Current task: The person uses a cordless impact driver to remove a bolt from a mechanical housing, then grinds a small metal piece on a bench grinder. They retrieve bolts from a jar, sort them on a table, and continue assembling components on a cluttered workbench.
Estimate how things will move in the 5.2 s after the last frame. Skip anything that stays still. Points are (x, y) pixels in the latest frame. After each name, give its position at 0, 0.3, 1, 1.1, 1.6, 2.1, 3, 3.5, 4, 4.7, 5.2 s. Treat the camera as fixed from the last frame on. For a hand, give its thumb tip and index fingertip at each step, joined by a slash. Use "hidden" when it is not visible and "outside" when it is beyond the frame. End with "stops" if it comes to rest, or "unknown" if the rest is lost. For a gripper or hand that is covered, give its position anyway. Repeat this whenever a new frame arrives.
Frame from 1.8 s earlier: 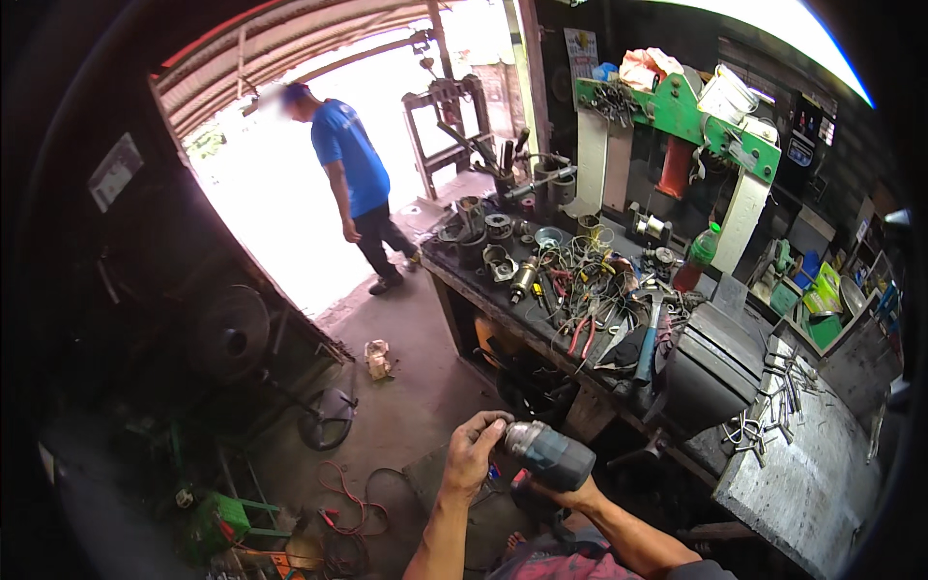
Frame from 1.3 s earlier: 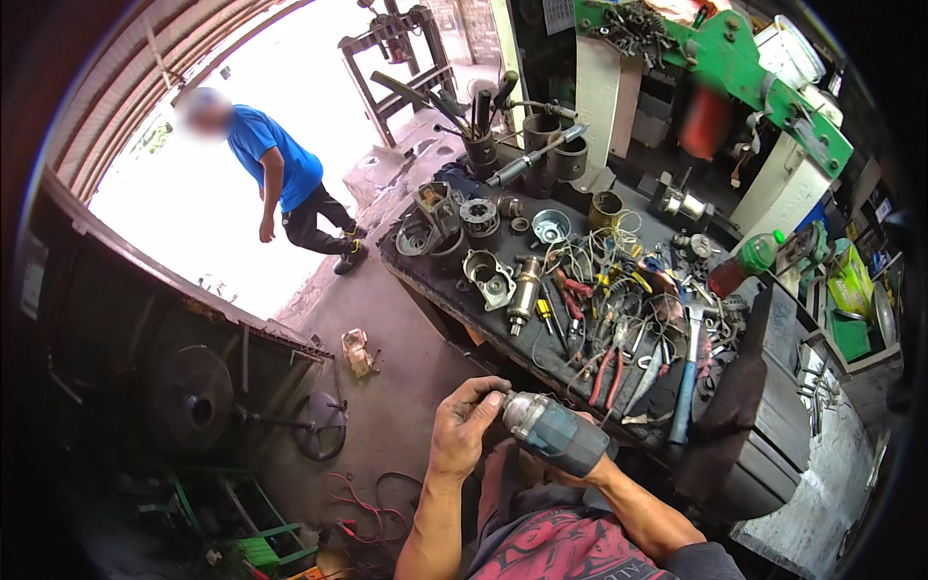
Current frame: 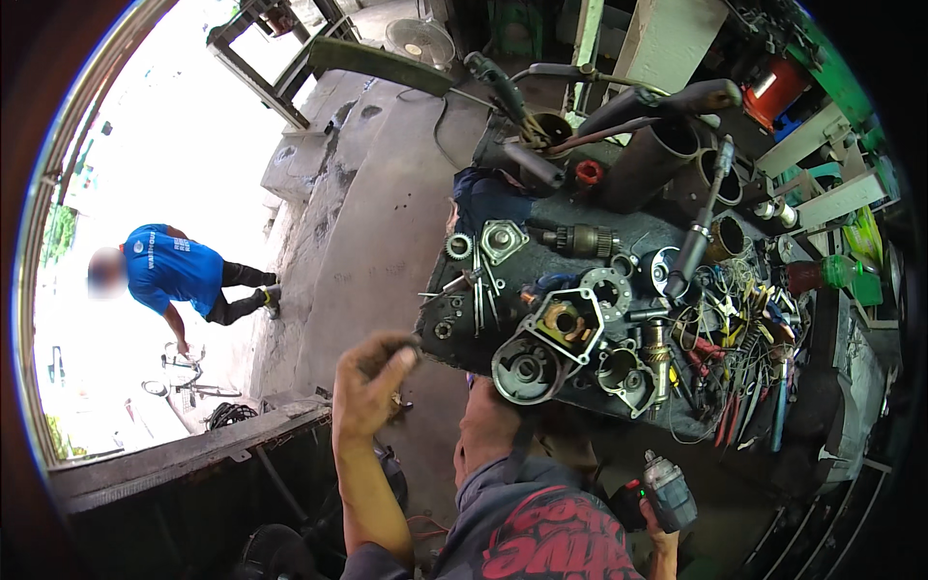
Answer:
cordless impact driver: (668, 494) (634, 499) (635, 506) (642, 505) (687, 505) (694, 507) (697, 506) (694, 496) (700, 491) stops
tangled wires with yellow clips: (721, 309) (721, 309) (721, 309) (721, 309) (721, 309) (747, 298) (751, 282) stops
rounded aluminium housing with two bores: (625, 377) (625, 377) (625, 377) (625, 377) (625, 377) (627, 379) (630, 383) (611, 376) (603, 387) (626, 383) (631, 376)
left hand: (411, 358)/(415, 346) (416, 317)/(417, 309) (600, 400)/(601, 381) (654, 437)/(669, 413) (700, 383)/(739, 341) (734, 340)/(759, 321) (645, 404)/(643, 365) (595, 400)/(627, 346) (586, 406)/(610, 361) (607, 401)/(638, 360) (604, 393)/(640, 347)
right hand: (644, 503)/(648, 494) (607, 510)/(613, 502) (606, 505)/(621, 498) (616, 505)/(631, 497) (669, 511)/(682, 494) (676, 509)/(689, 496) (675, 511)/(684, 501) (678, 503)/(683, 489) (679, 501)/(686, 489) (683, 493)/(687, 479) (677, 494)/(681, 483)

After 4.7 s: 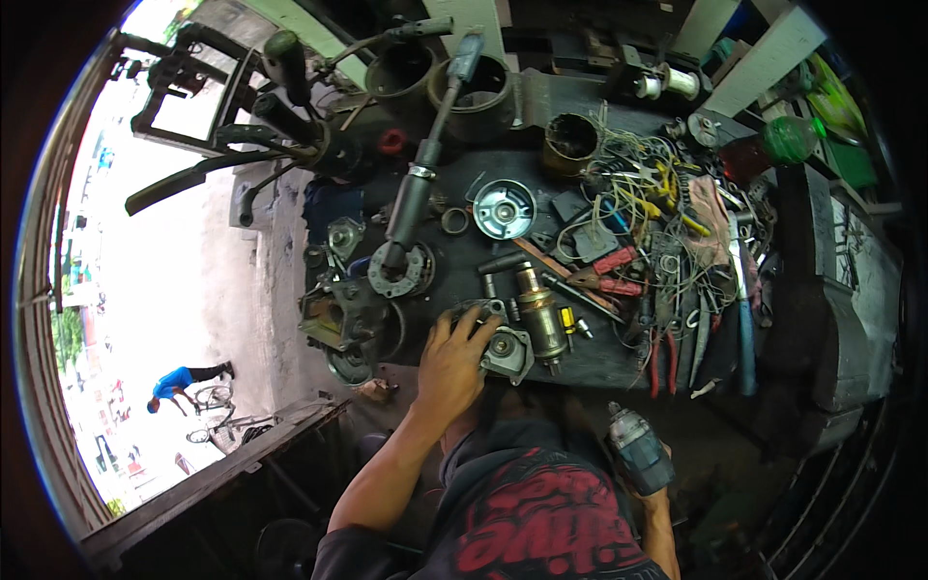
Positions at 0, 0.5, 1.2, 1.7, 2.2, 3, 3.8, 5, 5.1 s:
cordless impact driver: (639, 449) (640, 445) (595, 500) (658, 524) (661, 568) outside outside (711, 572) (709, 563)
small steel socket: hidden hidden (478, 376) (690, 488) (690, 578) outside hidden hidden hidden
rounded aluminium housing with two bores: (493, 344) (488, 338) (480, 330) stops
left hand: (476, 366)/(498, 317) (465, 359)/(482, 305) (469, 386)/(471, 373) (697, 492)/(692, 487) outside/(682, 579) outside outside outside (669, 578)/(675, 563)
right hand: (621, 455)/(622, 439) (618, 456)/(617, 444) (573, 494)/(591, 481) (645, 526)/(673, 520) (663, 564)/(662, 571) outside outside outside/(695, 576) (685, 575)/(689, 568)

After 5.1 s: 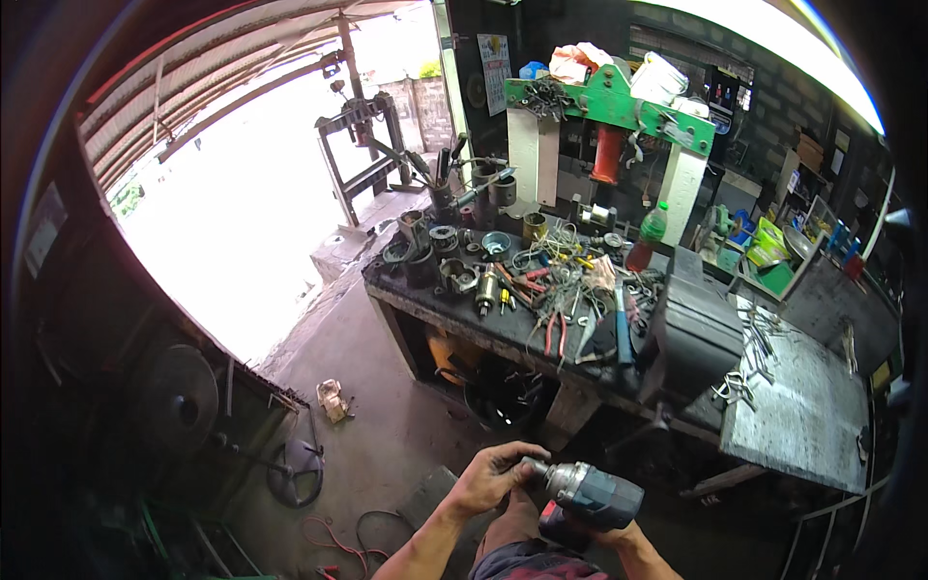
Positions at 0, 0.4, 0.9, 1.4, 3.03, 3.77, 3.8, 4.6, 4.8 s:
cordless impact driver: (594, 494) (519, 346) (463, 294) (457, 275) (446, 283) stops
long dark impact socket: (535, 467) (460, 311) (428, 273) (435, 256) (429, 264) stops
left hand: (536, 466)/(545, 456) (464, 315)/(466, 304) (419, 250)/(421, 242) (426, 217)/(427, 228) (425, 224)/(426, 228) (428, 226)/(428, 229) (428, 226)/(428, 229) (409, 246)/(417, 210) (408, 248)/(417, 214)
right hand: (563, 518)/(566, 490) (489, 371)/(489, 349) (439, 306)/(441, 300) (432, 282)/(437, 280) (419, 286)/(424, 286) stops

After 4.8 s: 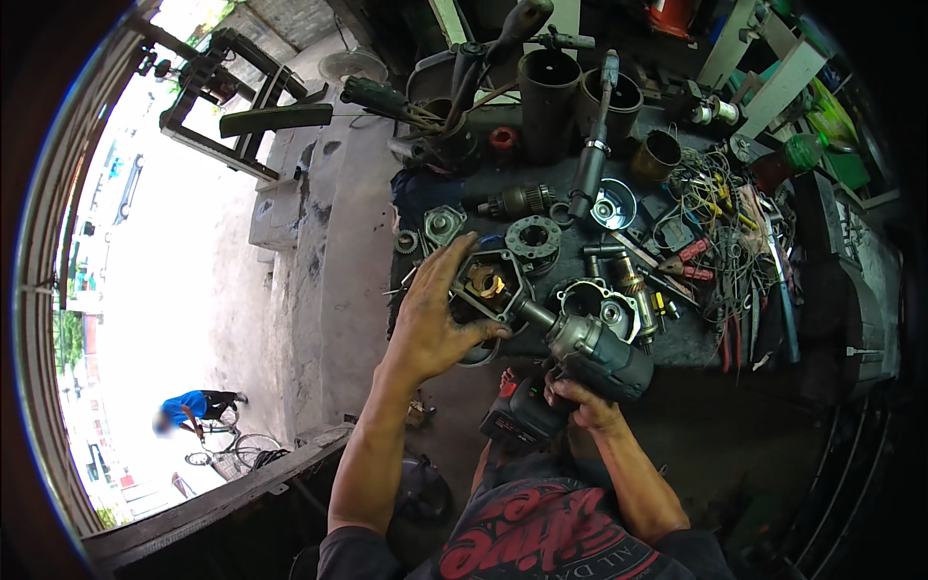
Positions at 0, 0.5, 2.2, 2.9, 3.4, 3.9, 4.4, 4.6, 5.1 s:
cordless impact driver: (597, 355) (606, 363) (614, 379) (617, 373) (713, 413) (789, 364) (787, 338) (787, 334) (795, 334)
long dark impact socket: (535, 315) (544, 319) (558, 337) (562, 331) (688, 352) (799, 290) (792, 265) stops
angular housing with copper interior: (489, 281) (493, 285) (505, 302) (513, 296) (521, 295) (532, 291) (520, 289) (506, 287) (502, 290)
left hand: (507, 335)/(466, 236) (509, 336)/(481, 259) (515, 348)/(499, 277) (518, 340)/(530, 284) (530, 323)/(548, 307) (532, 325)/(545, 311) (543, 329)/(552, 320) (553, 328)/(561, 319) (579, 359)/(591, 338)
right hand: (558, 389)/(551, 356) (562, 389)/(558, 359) (566, 400)/(566, 371) (569, 392)/(573, 363) (645, 422)/(661, 393) (740, 348)/(742, 333) (741, 328)/(746, 318) (736, 347)/(746, 337) (598, 307)/(572, 311)

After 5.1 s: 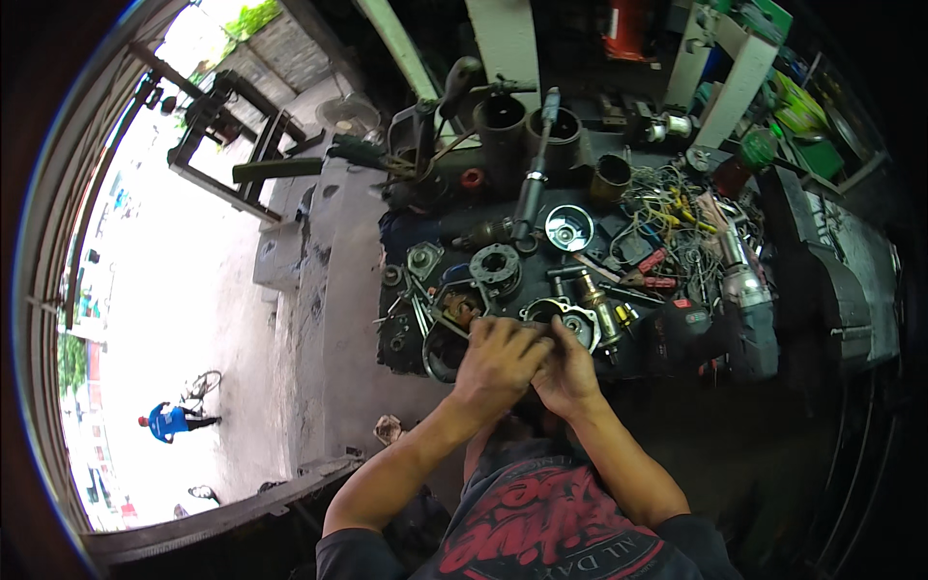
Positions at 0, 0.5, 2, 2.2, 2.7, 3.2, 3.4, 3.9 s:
small copper contact piece: hidden (508, 361) (325, 359) (326, 376) (265, 294) (237, 206) (226, 172) (225, 136)
left hand: (538, 366)/(547, 345) (494, 350)/(492, 320) (319, 361)/(319, 360) (318, 378)/(318, 376) (258, 308)/(253, 299) (231, 205)/(240, 205) (222, 174)/(227, 173) (224, 137)/(227, 137)
right hand: (557, 320)/(532, 325) (542, 360)/(529, 362) (408, 343)/(405, 333) (411, 335)/(410, 327) (273, 285)/(275, 287) (236, 207)/(242, 204) (225, 173)/(228, 170) (225, 139)/(226, 130)

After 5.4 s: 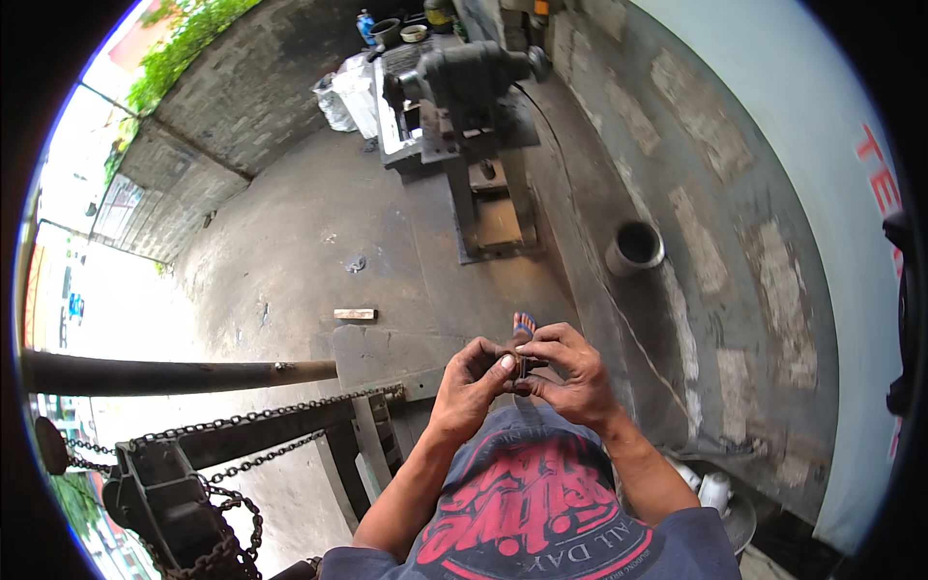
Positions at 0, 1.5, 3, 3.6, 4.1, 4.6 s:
small copper contact piece: (519, 362) (397, 136) stops
left hand: (506, 357)/(508, 360) (389, 134)/(390, 137) (395, 134)/(394, 134) stops
right hand: (521, 384)/(523, 350) (407, 132)/(404, 136) stops

